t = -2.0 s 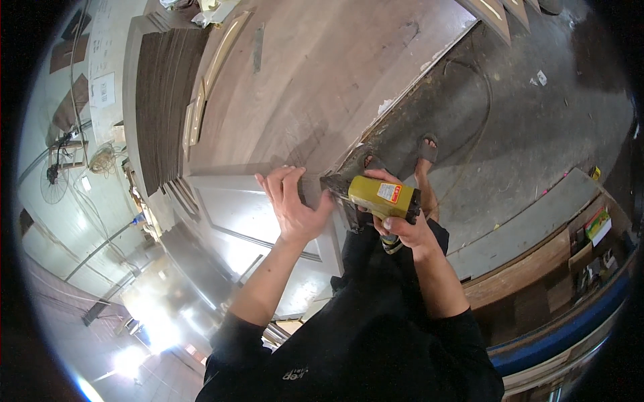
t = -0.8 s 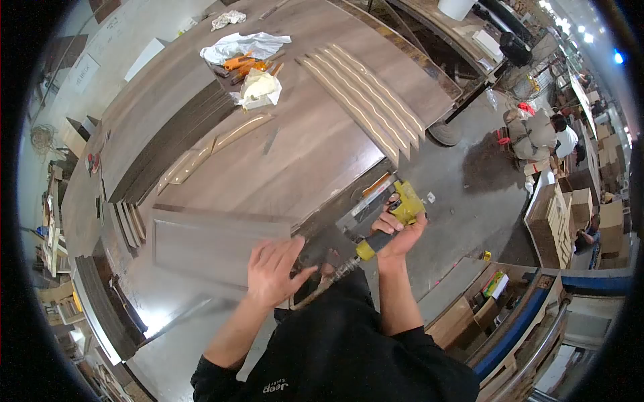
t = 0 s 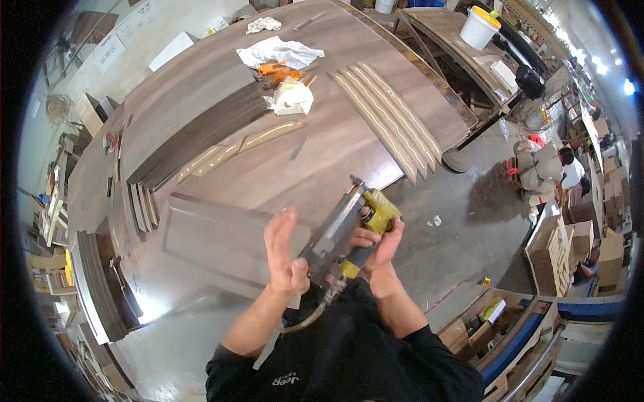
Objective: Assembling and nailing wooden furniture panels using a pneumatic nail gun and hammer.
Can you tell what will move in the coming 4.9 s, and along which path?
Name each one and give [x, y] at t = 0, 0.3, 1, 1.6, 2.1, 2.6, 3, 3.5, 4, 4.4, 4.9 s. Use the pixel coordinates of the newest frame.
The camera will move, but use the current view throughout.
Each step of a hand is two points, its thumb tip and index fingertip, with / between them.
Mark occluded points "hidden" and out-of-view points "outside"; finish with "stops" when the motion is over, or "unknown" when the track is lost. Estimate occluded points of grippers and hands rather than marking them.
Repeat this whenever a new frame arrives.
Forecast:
yellow pneumatic nail gun: [357, 226] [369, 204] [337, 156] stops
gray-brown wooden cabinet door panel: [233, 246] [233, 246] [215, 249] [200, 245] [220, 254] [226, 253] [228, 252] [178, 231] [212, 236] stops
left hand: [305, 257]/[293, 213] [310, 236]/[292, 205] [241, 292]/[227, 287] [190, 257]/[180, 248] [181, 268]/[178, 269] [176, 263]/[176, 269] [173, 249]/[174, 254] [125, 249]/[146, 243] [194, 287]/[182, 274] [194, 286]/[183, 273] [196, 291]/[185, 278]
right hand: [396, 214]/[371, 202] [402, 193]/[379, 179] [285, 210]/[285, 199] [342, 218]/[348, 202] [326, 205]/[337, 190] [320, 199]/[327, 193] [319, 207]/[326, 203] [331, 165]/[332, 160] [333, 218]/[325, 198] [332, 221]/[326, 203] [339, 232]/[342, 211]

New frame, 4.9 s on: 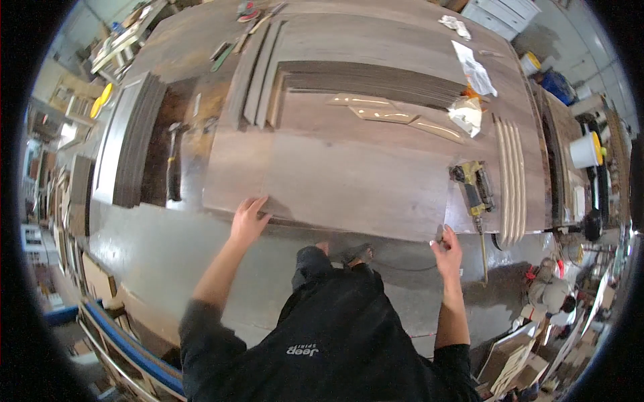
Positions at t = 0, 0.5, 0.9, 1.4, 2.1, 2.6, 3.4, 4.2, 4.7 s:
yellow pneumatic nail gun: [473, 186] [473, 186] [473, 186] [473, 186] [473, 186] [473, 186] [473, 186] [475, 180] [478, 214]
gray-brown wooden cabinet door panel: [359, 186] [382, 226] [377, 235] [345, 249] [326, 202] [357, 187] [364, 182] stops
left hand: [268, 215]/[265, 195] [304, 195]/[312, 176] [335, 253]/[334, 224] [275, 281]/[278, 258] [231, 214]/[228, 195] [269, 204]/[265, 182] [258, 213]/[259, 193] [315, 227]/[319, 203] [405, 229]/[412, 211]
right hand: [434, 242]/[445, 228] [422, 313]/[417, 307] [357, 313]/[353, 312] [371, 311]/[366, 297] [352, 257]/[355, 250] [429, 241]/[436, 220] [433, 227]/[437, 214] [464, 192]/[475, 177] [474, 214]/[476, 188]

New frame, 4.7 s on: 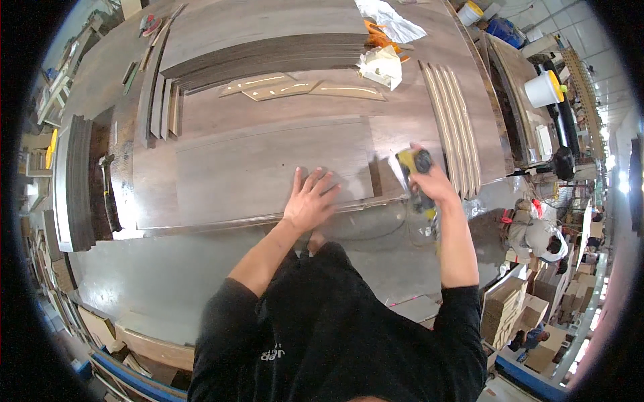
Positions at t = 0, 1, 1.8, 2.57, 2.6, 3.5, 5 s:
yellow pneumatic nail gun: [416, 176] [401, 213] [414, 206] [427, 173] [427, 169] [387, 128] [382, 121]
left hand: [334, 207]/[337, 186] [338, 206]/[343, 185] [359, 214]/[355, 185] [404, 201]/[401, 157] [403, 197]/[400, 154] [331, 130]/[325, 125] [334, 129]/[328, 123]
right hand: [411, 176]/[411, 147] [395, 209]/[395, 183] [437, 199]/[427, 173] [462, 170]/[440, 147] [467, 166]/[443, 143] [380, 136]/[376, 116] [375, 130]/[369, 109]

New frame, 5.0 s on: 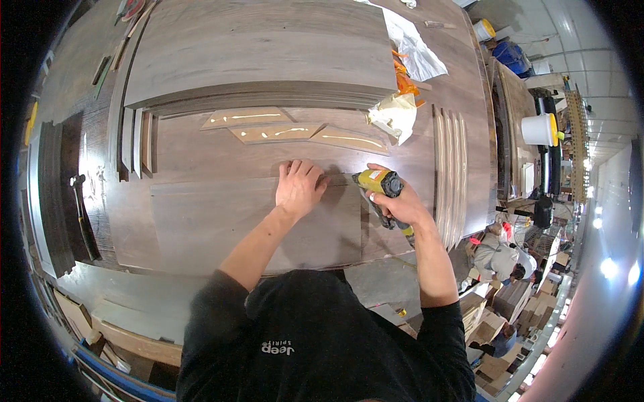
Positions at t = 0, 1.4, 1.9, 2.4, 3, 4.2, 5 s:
yellow pneumatic nail gun: [380, 189] [270, 302] [193, 282] [194, 282] [182, 274] [176, 216] [170, 191]
left hand: [325, 181]/[320, 173] [180, 265]/[174, 252] [178, 247]/[175, 238] [179, 248]/[175, 240] [187, 270]/[179, 265] [173, 210]/[168, 201] [173, 209]/[168, 204]
right hand: [371, 197]/[368, 168] [267, 317]/[255, 283] [198, 292]/[176, 263] [199, 294]/[179, 263] [186, 289]/[172, 258] [165, 220]/[166, 185] [160, 197]/[162, 169]

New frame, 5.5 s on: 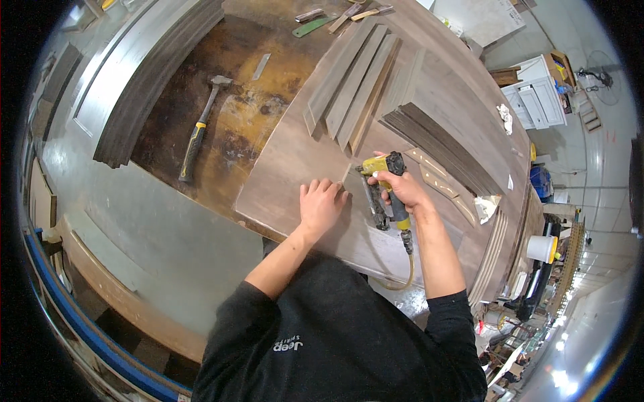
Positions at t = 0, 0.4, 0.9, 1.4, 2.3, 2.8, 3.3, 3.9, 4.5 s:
yellow pneumatic nail gun: [383, 179] [385, 178] [389, 189] [370, 213] [361, 234] [358, 235] [396, 253] [395, 292] [373, 284]
left hand: [344, 193]/[340, 184] [344, 192]/[339, 183] [342, 194]/[339, 184] [321, 252]/[320, 225] [320, 250]/[321, 226] [319, 250]/[321, 226] [323, 235]/[320, 217] [334, 255]/[351, 228] [330, 257]/[352, 231]
right hand: [377, 174]/[375, 153] [378, 175]/[376, 154] [382, 184]/[382, 160] [359, 217]/[357, 191] [353, 242]/[349, 209] [348, 241]/[349, 209] [382, 263]/[393, 233] [383, 295]/[395, 274] [363, 289]/[377, 263]

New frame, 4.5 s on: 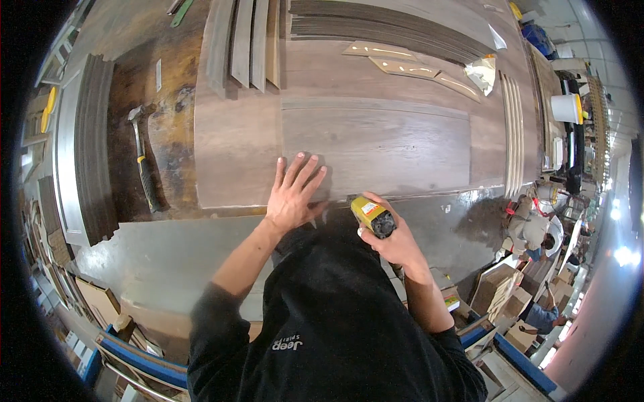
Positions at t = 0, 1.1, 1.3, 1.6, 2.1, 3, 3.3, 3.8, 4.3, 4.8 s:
yellow pneumatic nail gun: [373, 217] [435, 212] [441, 212] [445, 211] [456, 178] [368, 101] [384, 105] [419, 116] [447, 119] [456, 123]
left hand: [322, 203]/[326, 167] [314, 201]/[321, 167] [311, 200]/[320, 166] [313, 201]/[318, 166] [284, 146]/[269, 130] [293, 142]/[283, 130] [293, 142]/[282, 130] [288, 142]/[279, 130] [286, 143]/[277, 132] [283, 142]/[274, 132]
right hand: [365, 227]/[368, 191] [428, 215]/[436, 189] [434, 213]/[441, 189] [439, 211]/[448, 187] [451, 177]/[456, 152] [352, 104]/[345, 85] [370, 107]/[364, 84] [409, 114]/[404, 96] [438, 111]/[437, 114] [448, 114]/[448, 117]

